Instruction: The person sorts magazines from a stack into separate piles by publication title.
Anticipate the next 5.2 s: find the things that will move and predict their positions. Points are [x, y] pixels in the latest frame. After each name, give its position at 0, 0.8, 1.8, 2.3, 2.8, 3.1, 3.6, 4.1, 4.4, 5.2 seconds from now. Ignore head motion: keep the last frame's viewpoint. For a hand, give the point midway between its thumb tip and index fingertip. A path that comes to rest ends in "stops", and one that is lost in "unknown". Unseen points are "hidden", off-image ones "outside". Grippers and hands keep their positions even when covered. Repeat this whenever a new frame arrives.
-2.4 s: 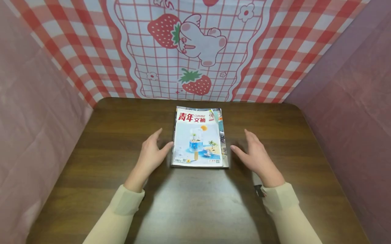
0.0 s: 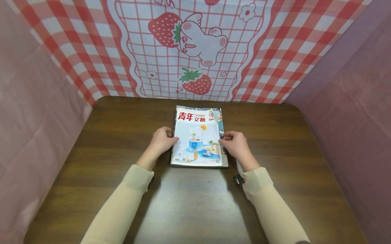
white magazine with red title and blue popsicle cover: [197, 137] [197, 136] [195, 136] [195, 136] [196, 133] [198, 131] [199, 133] [197, 131] [195, 130] [185, 129]
left hand: [178, 134] [179, 140] [178, 137] [179, 136] [180, 134] [181, 134] [184, 135] [180, 135] [178, 135] [167, 134]
right hand: [225, 138] [222, 140] [219, 141] [219, 142] [220, 140] [221, 141] [222, 138] [221, 137] [218, 137] [209, 135]

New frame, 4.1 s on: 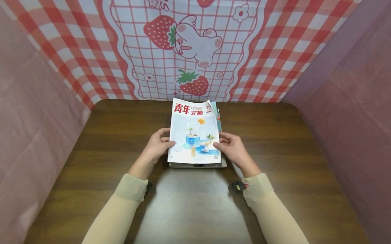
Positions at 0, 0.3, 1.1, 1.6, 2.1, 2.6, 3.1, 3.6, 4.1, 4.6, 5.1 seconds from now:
white magazine with red title and blue popsicle cover: [195, 131] [192, 131] [182, 130] [171, 128] [159, 127] [148, 127] [136, 128] [129, 128] [127, 130] [128, 132] [127, 134]
left hand: [178, 136] [176, 136] [165, 135] [154, 134] [143, 132] [133, 131] [122, 132] [115, 133] [114, 133] [113, 135] [112, 138]
right hand: [218, 137] [216, 137] [207, 135] [196, 132] [184, 130] [173, 130] [161, 132] [154, 133] [152, 134] [152, 137] [152, 140]

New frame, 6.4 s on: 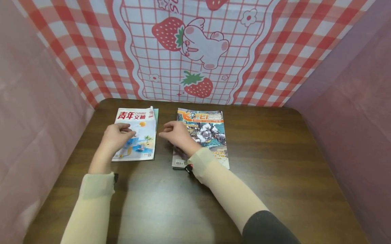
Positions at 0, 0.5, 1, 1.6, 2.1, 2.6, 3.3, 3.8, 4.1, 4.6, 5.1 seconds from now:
left hand: [137, 129] [149, 128] [156, 130] [164, 133] [169, 135] [173, 136] [176, 136] [176, 135] stops
right hand: [166, 130] [177, 128] [192, 128] [214, 132] [224, 135] [228, 137] [231, 137] [231, 137] [230, 137] stops

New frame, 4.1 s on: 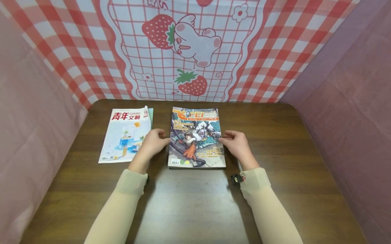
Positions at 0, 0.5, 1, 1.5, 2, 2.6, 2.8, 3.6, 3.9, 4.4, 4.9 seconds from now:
left hand: [171, 135] [173, 133] [174, 133] [175, 134] [177, 137] [177, 136] [178, 136] [180, 135] [181, 136] [181, 134] [183, 132]

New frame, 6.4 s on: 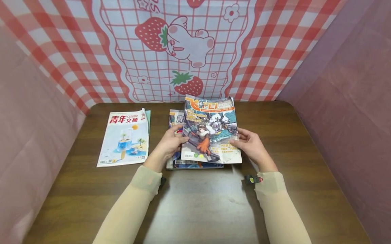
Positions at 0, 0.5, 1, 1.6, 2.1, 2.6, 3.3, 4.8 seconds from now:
magazine with orange title and fantasy character cover: [211, 131] [216, 131] [227, 131] [238, 130] [247, 131] [252, 132] [262, 134] [265, 136]
left hand: [191, 131] [196, 131] [206, 131] [217, 130] [226, 131] [231, 131] [241, 132] [244, 136]
right hand: [236, 134] [241, 134] [250, 135] [261, 134] [271, 136] [277, 136] [286, 139] [288, 140]

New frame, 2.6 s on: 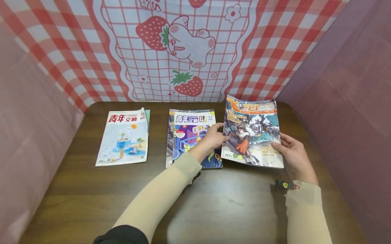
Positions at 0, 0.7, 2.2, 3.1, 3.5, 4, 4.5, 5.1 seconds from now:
magazine with orange title and fantasy character cover: [252, 132] [262, 135] [264, 137] stops
left hand: [231, 131] [241, 132] [244, 136] [241, 140] [237, 137] [223, 125] [207, 125] [188, 129]
right hand: [276, 137] [285, 139] [287, 140] [289, 142] [287, 138] [275, 132] [261, 133] [246, 133]

